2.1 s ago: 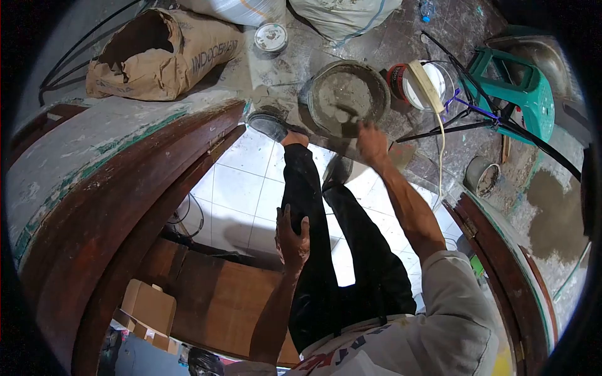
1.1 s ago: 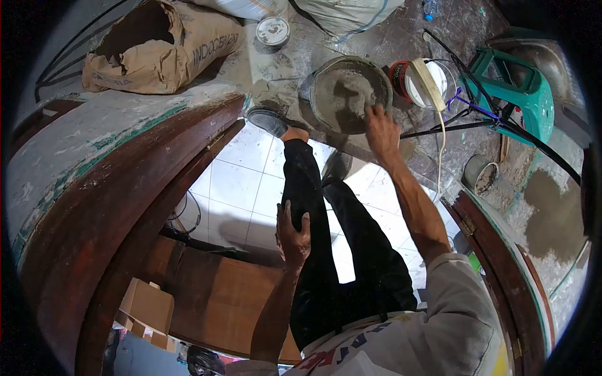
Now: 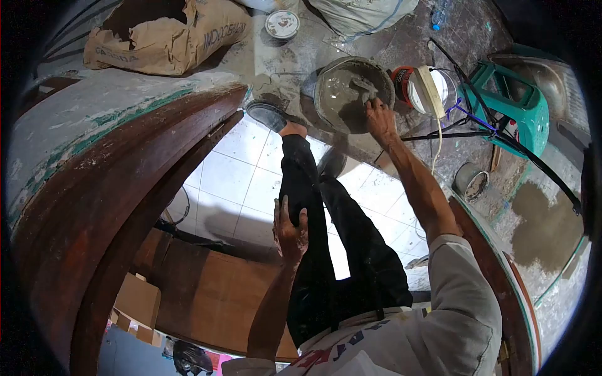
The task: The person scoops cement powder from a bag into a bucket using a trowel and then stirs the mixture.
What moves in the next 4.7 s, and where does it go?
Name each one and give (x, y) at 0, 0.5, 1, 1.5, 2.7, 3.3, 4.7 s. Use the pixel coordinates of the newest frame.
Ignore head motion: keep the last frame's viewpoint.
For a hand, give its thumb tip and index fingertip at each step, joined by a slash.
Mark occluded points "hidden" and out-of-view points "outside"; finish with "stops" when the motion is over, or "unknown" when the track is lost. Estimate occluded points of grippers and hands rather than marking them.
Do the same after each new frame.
small cement-covered trowel: (368, 90) (357, 115) (371, 92) (352, 111) (353, 104) (364, 103) (349, 107)
right hand: (370, 112)/(368, 102) (365, 140)/(364, 129) (372, 108)/(371, 101) (361, 135)/(359, 124) (356, 125)/(354, 116) (372, 124)/(369, 113) (355, 131)/(353, 120)

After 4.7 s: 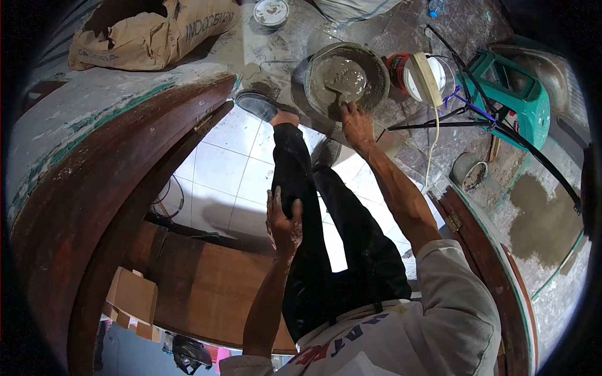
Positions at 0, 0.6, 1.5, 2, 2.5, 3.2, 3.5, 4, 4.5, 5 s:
small cement-covered trowel: (341, 94) (360, 79) (354, 73) (350, 104) (357, 82) (339, 95) (358, 90) (346, 99) (357, 92) (357, 90)
right hand: (348, 119)/(346, 108) (364, 102)/(363, 92) (359, 95)/(358, 84) (362, 132)/(359, 120) (369, 103)/(366, 92) (343, 119)/(342, 108) (367, 111)/(367, 101) (355, 124)/(353, 113) (367, 111)/(364, 99) (361, 112)/(359, 102)

